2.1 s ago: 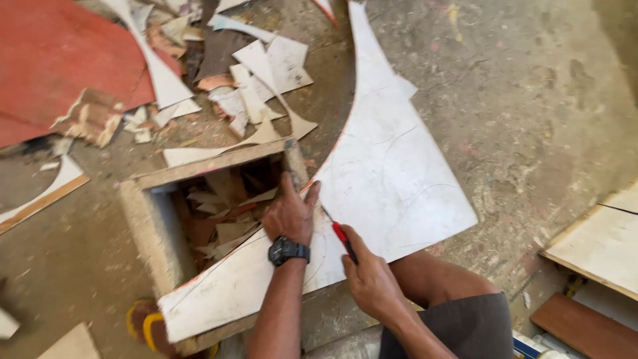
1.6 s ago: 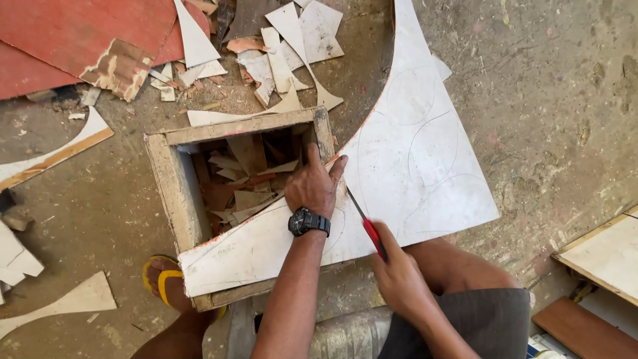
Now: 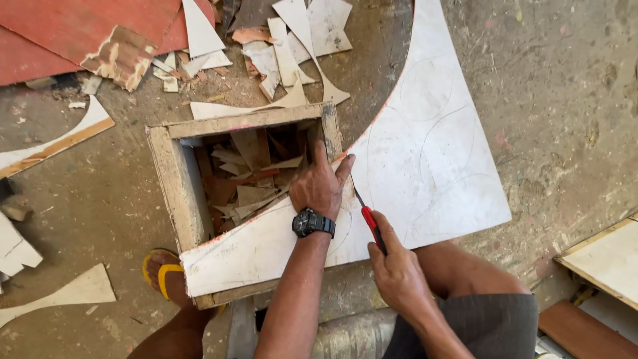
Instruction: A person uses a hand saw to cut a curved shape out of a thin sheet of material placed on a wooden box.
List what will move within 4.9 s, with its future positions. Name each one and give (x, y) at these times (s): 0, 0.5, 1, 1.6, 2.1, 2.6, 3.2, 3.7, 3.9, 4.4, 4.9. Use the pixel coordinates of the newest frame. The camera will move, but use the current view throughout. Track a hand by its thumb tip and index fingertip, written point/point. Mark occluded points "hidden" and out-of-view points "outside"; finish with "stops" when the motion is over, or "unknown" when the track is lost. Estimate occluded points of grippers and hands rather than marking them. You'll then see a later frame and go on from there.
red-handled hand saw: (368, 215) (404, 268) (368, 213) (367, 212) (395, 259) (386, 247) (368, 220) (365, 216) (366, 214) (365, 213) (404, 271)
left hand: (352, 158)/(319, 141) (353, 155)/(320, 140) (354, 155)/(321, 138) (355, 174)/(344, 147) stops
right hand: (374, 245)/(374, 210) (417, 309)/(413, 270) (371, 239)/(371, 207) (372, 239)/(372, 206) (407, 299)/(401, 260) (393, 285)/(393, 247) (373, 248)/(371, 215) (366, 244)/(363, 208) (370, 238)/(370, 207) (370, 241)/(371, 205) (420, 315)/(411, 273)

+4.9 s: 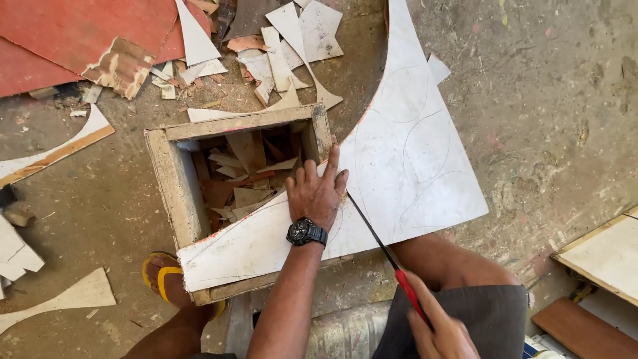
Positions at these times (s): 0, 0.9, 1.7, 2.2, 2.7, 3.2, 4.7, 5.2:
red-handled hand saw: (396, 267) (365, 228) (361, 221) (369, 233) (381, 257) (361, 225) stops
right hand: (412, 310)/(403, 269) (371, 258)/(369, 222) (367, 252)/(366, 215) (374, 260)/(373, 229) (392, 301)/(389, 258) (367, 251)/(364, 218) (365, 250)/(364, 218) (358, 252)/(362, 220)

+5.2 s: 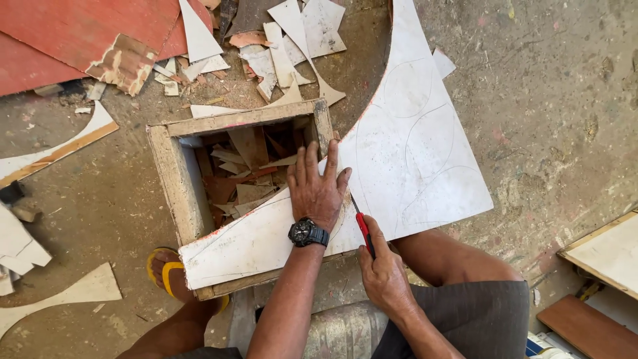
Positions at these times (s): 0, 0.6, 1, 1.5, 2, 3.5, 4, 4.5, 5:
red-handled hand saw: (361, 221) (363, 219) (365, 222) (361, 216) (361, 215) (377, 246) (365, 228) (364, 228) (381, 251)
left hand: (350, 170)/(333, 141) (346, 198)/(339, 175) stops
right hand: (362, 247)/(366, 214) (367, 244)/(364, 214) (370, 249)/(368, 217) (362, 241)/(361, 210) (361, 241)/(361, 210) (382, 277)/(382, 243) (369, 252)/(369, 219) (366, 253)/(369, 221) (387, 283)/(384, 251)

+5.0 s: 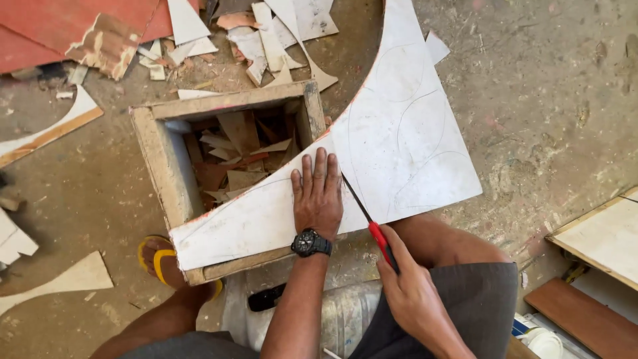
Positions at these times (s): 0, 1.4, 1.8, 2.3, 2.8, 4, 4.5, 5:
red-handled hand saw: (374, 227) (370, 223) (372, 232) (358, 208) (354, 198) (354, 203) (395, 263) (355, 209)
right hand: (379, 258)/(376, 228) (376, 254)/(375, 222) (379, 261)/(373, 233) (364, 232)/(361, 202) (356, 221)/(356, 190) (356, 222)/(355, 195) (409, 306)/(407, 262) (357, 232)/(355, 201)

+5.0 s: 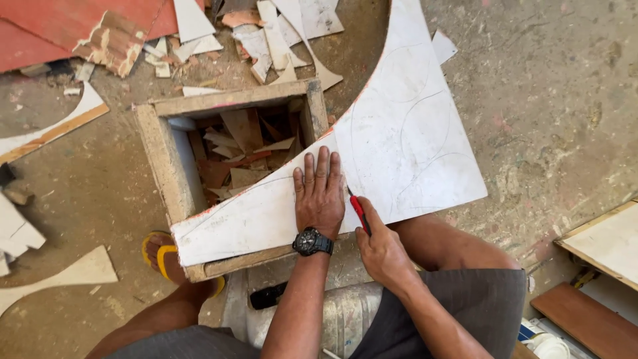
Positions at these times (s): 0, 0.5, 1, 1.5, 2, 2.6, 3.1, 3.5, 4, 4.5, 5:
red-handled hand saw: (357, 207) (358, 208) (396, 264) (358, 212) (360, 210) (368, 216) (361, 215) (359, 216) (357, 208) (385, 241) (360, 211)
right hand: (359, 230)/(357, 199) (359, 226)/(359, 198) (407, 304)/(405, 262) (358, 234)/(357, 202) (361, 226)/(361, 198) (371, 236)/(371, 207) (361, 235)/(359, 204) (362, 236)/(364, 203) (359, 225)/(361, 196) (393, 269)/(391, 234) (362, 227)/(361, 197)

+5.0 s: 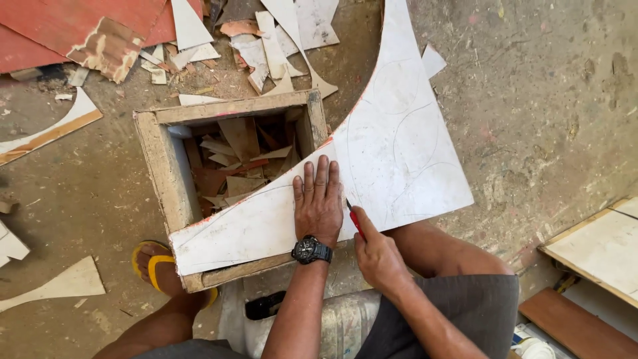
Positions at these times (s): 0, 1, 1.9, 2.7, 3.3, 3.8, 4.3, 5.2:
red-handled hand saw: (355, 218) (362, 225) (359, 220) (349, 215) (354, 210) (372, 239) (351, 217) (363, 222)
left hand: (339, 186)/(334, 163) (339, 185)/(333, 162) (340, 183)/(333, 160) (335, 177)/(330, 152) stops
right hand: (358, 235)/(356, 205) (365, 249)/(363, 218) (363, 242)/(361, 210) (348, 232)/(349, 203) (356, 230)/(359, 204) (376, 266)/(378, 236) (352, 233)/(354, 208) (365, 243)/(365, 217)

